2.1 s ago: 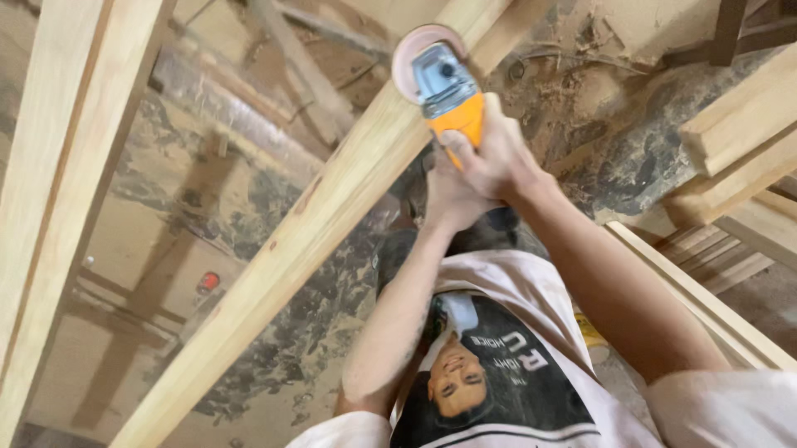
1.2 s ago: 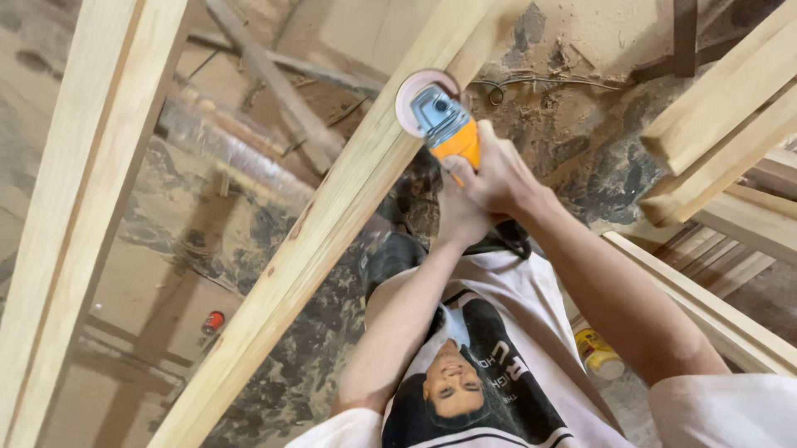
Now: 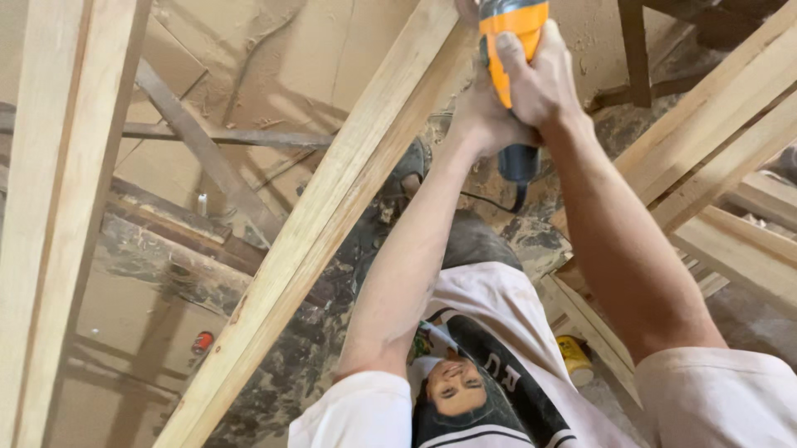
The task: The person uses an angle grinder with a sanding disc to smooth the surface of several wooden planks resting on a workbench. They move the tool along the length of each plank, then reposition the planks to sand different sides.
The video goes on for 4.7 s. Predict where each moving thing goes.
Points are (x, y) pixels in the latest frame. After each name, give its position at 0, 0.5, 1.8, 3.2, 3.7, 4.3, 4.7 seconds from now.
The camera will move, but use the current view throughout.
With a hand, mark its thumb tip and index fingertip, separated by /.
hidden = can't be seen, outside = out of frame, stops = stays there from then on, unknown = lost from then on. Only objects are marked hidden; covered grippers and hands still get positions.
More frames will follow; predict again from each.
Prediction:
orange angle grinder with sanding disc: (513, 31) (355, 199) (503, 14) (391, 173) (499, 16) (384, 201) (460, 114)
left hand: (540, 139)/(500, 66) (422, 249)/(369, 200) (539, 119)/(482, 31) (457, 226)/(416, 185) (549, 111)/(495, 33) (440, 218)/(425, 200) (522, 184)/(484, 130)
right hand: (506, 35)/(519, 24) (347, 217)/(368, 194) (492, 19)/(511, 8) (379, 193)/(396, 168) (495, 26)/(510, 14) (383, 214)/(407, 189) (453, 129)/(473, 107)

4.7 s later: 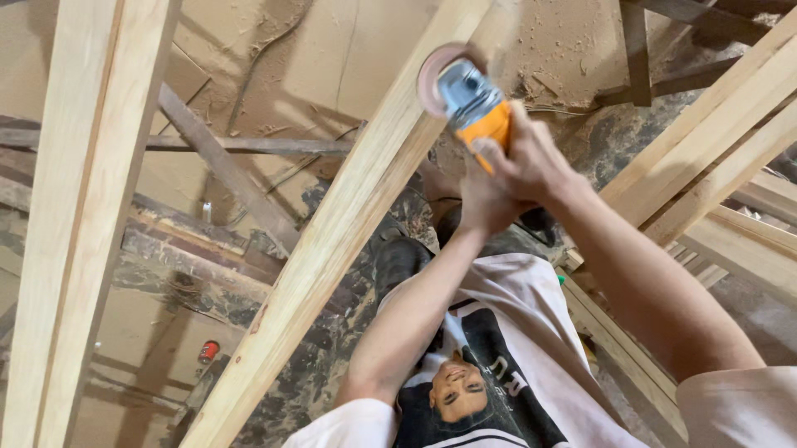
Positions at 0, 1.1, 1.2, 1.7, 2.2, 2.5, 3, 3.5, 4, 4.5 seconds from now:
orange angle grinder with sanding disc: (483, 126) (523, 50) (532, 31) (423, 179) (574, 1) (569, 104) (455, 281) (413, 334) (275, 431) outside
left hand: (545, 192)/(506, 140) (573, 112)/(533, 79) (578, 111)/(522, 62) (497, 202)/(458, 176) (597, 120)/(533, 66) (367, 262)/(321, 249) (248, 423)/(212, 437) (293, 384)/(294, 383) outside/(292, 429) outside
right hand: (479, 141)/(497, 119) (522, 51)/(533, 33) (525, 32)/(534, 15) (426, 201)/(446, 162) outside (569, 94)/(549, 88) (448, 287)/(441, 259) (417, 353)/(409, 316) outside/(259, 411) outside

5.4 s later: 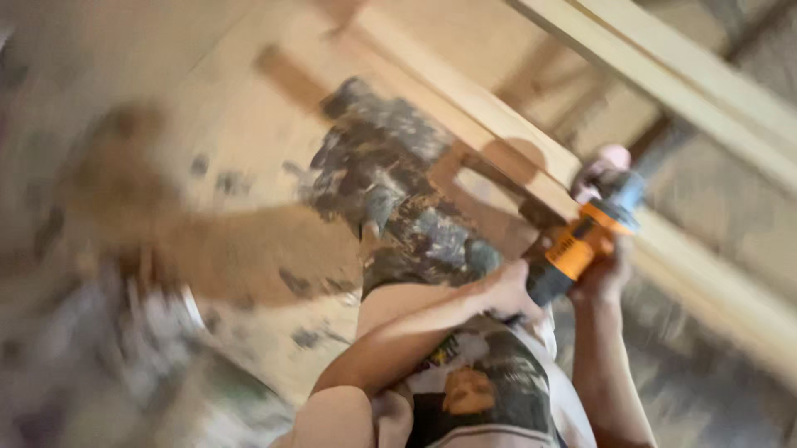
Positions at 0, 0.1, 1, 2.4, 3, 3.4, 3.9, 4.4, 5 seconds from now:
orange angle grinder with sanding disc: (585, 236) (559, 258) outside (342, 95) (338, 106) (401, 157) (334, 90) (466, 195) (446, 189)
left hand: (538, 318)/(523, 293) (500, 334)/(488, 308) (525, 435)/(568, 424) (344, 151)/(355, 140) (343, 166)/(355, 136) (366, 223)/(395, 173) (339, 159)/(348, 126) (451, 258)/(463, 209) (429, 245)/(440, 200)
right hand: (624, 238)/(584, 210) (576, 261)/(562, 234) outside (319, 76)/(340, 95) (323, 88)/(341, 102) (391, 126)/(392, 132) (311, 68)/(347, 91) (458, 178)/(464, 185) (436, 172)/(448, 177)

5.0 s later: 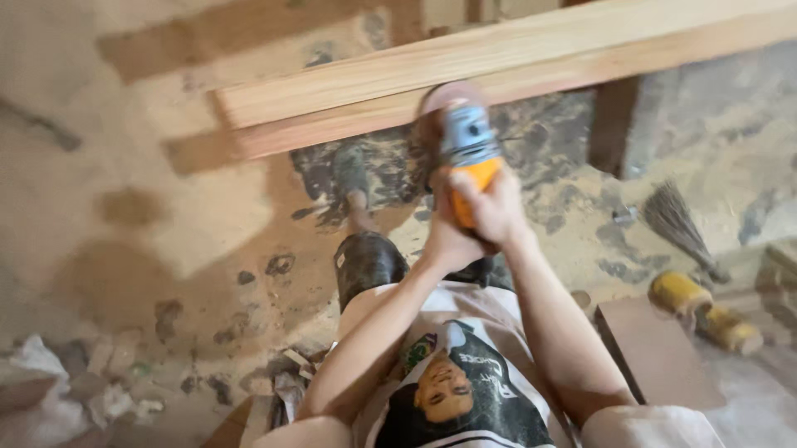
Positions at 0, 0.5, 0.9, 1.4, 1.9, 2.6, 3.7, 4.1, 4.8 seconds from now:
orange angle grinder with sanding disc: (474, 174) (290, 191) (420, 173) (604, 138) (562, 153) (306, 183) (776, 105) (671, 127) outside
left hand: (508, 234)/(474, 181) (377, 231)/(341, 196) (473, 232)/(430, 178) (640, 215)/(591, 154) (580, 226)/(537, 162) (392, 230)/(332, 188) outside/(747, 122) (692, 194)/(654, 147) outside/(781, 123)
right hand: (456, 177)/(465, 162) (265, 212)/(288, 174) (398, 178)/(414, 164) (594, 137)/(591, 132) (549, 151)/(544, 142) (285, 202)/(316, 175) (782, 97)/(761, 94) (679, 123)/(679, 113) outside

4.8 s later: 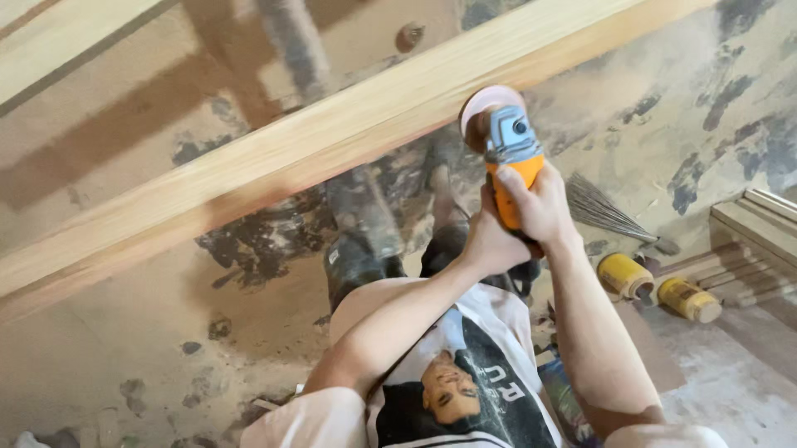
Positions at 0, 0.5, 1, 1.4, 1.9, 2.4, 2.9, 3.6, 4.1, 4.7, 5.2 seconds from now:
orange angle grinder with sanding disc: (516, 172) (599, 122) (408, 193) (565, 126) (718, 62) (488, 166) (553, 136) outside outside (536, 128) (796, 32)
left hand: (541, 233)/(507, 181) (610, 203)/(566, 139) (483, 230)/(445, 196) (630, 180)/(577, 134) (749, 146)/(687, 84) (543, 190)/(514, 167) (620, 178)/(584, 145) outside outside (582, 160)/(547, 143) outside/(790, 49)
right hand: (502, 171)/(502, 159) (590, 118)/(577, 120) (402, 212)/(425, 188) (564, 132)/(565, 105) (718, 60)/(698, 61) (489, 179)/(496, 152) (558, 145)/(561, 122) outside outside (566, 139)/(575, 121) outside

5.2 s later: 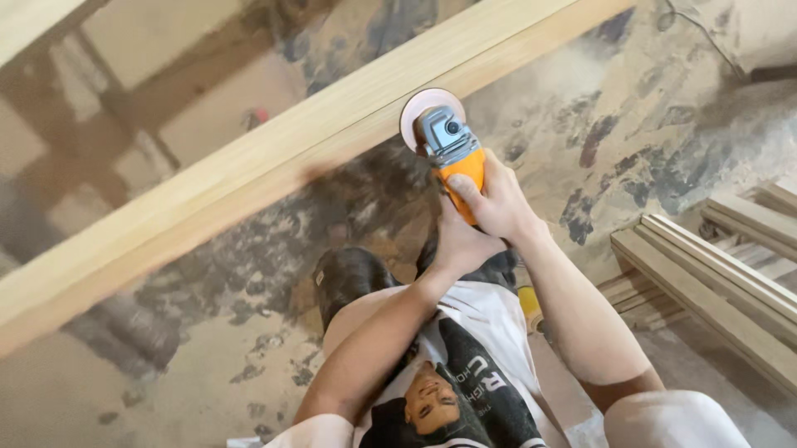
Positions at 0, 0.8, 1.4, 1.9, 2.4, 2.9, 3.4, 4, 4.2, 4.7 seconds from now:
orange angle grinder with sanding disc: (461, 171) (574, 99) (537, 112) outside (556, 103) outside outside (468, 134) (547, 95) (743, 11)
left hand: (497, 207)/(478, 176) (594, 141)/(581, 117) (574, 157)/(551, 136) (766, 95)/(708, 40) (617, 150)/(574, 122) outside outside (564, 144)/(531, 126) (586, 99)/(564, 90) outside/(745, 33)
right hand: (449, 175)/(458, 154) (570, 106)/(578, 96) (569, 117)/(553, 101) outside (570, 115)/(568, 100) outside outside (488, 144)/(491, 127) (560, 110)/(545, 80) outside

